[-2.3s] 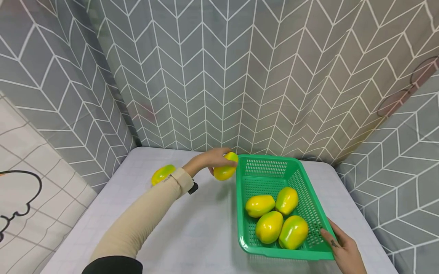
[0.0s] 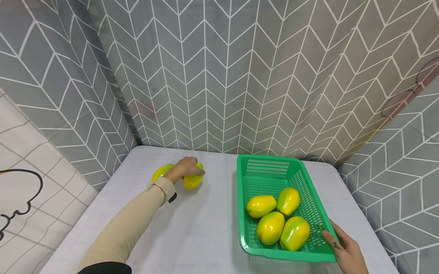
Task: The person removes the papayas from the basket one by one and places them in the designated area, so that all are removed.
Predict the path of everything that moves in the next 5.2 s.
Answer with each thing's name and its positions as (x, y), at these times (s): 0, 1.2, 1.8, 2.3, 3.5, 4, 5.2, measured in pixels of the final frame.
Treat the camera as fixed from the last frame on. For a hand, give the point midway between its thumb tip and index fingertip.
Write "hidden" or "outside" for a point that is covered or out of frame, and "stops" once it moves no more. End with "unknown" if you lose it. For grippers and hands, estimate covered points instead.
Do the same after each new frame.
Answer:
left hand: (198, 171) (193, 176) (192, 172) (196, 165) (224, 162) (238, 164) (265, 178)

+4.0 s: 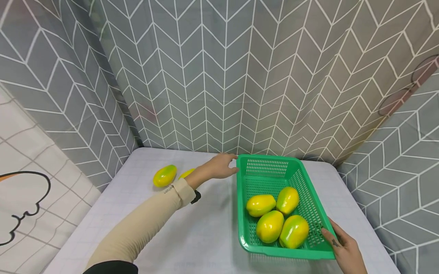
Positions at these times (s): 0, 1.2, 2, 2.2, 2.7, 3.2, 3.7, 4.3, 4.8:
left hand: (237, 164) (263, 177) (269, 192) (269, 192) (270, 194) (270, 197) (270, 206) (270, 211) (271, 209)

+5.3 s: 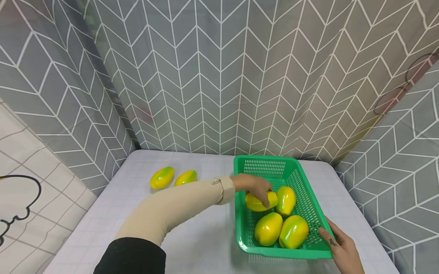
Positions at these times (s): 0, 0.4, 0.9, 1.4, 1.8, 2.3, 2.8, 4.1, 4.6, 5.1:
yellow-green papaya: (261, 201) (261, 196) (259, 191) (255, 188) (253, 185) (246, 180) (236, 172) (208, 172) (206, 177) (205, 178)
left hand: (272, 201) (272, 195) (270, 188) (268, 184) (263, 180) (256, 173) (244, 165) (213, 164) (211, 171) (210, 173)

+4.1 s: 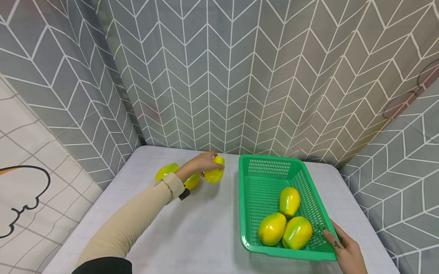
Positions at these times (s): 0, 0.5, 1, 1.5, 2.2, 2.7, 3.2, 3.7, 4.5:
yellow-green papaya: (214, 170) (211, 175) (210, 176) (210, 177) (205, 177) stops
left hand: (219, 163) (216, 169) (215, 171) (214, 172) (209, 174) (208, 174) (209, 172) (209, 166) (222, 160)

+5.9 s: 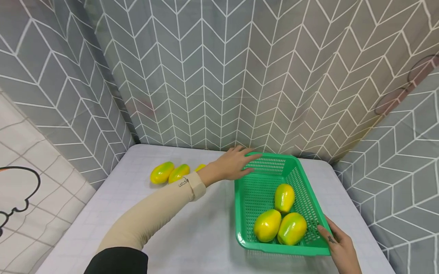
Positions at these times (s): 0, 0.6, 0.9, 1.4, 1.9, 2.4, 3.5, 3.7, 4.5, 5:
left hand: (257, 164) (269, 166) (272, 167) (275, 164) (285, 167) (294, 173) (297, 187) (297, 190) (297, 197) (296, 197)

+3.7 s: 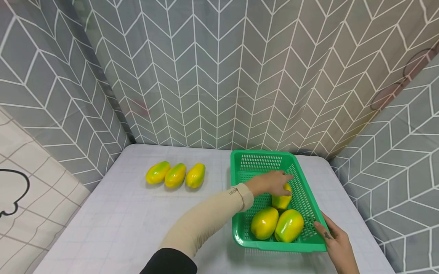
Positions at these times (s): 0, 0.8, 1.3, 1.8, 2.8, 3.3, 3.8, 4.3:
yellow-green papaya: (281, 196) (282, 196) (282, 196) (282, 195) (284, 187) (283, 181) (276, 177) (267, 175)
left hand: (294, 187) (294, 194) (294, 195) (293, 192) (294, 181) (293, 174) (286, 169) (275, 168)

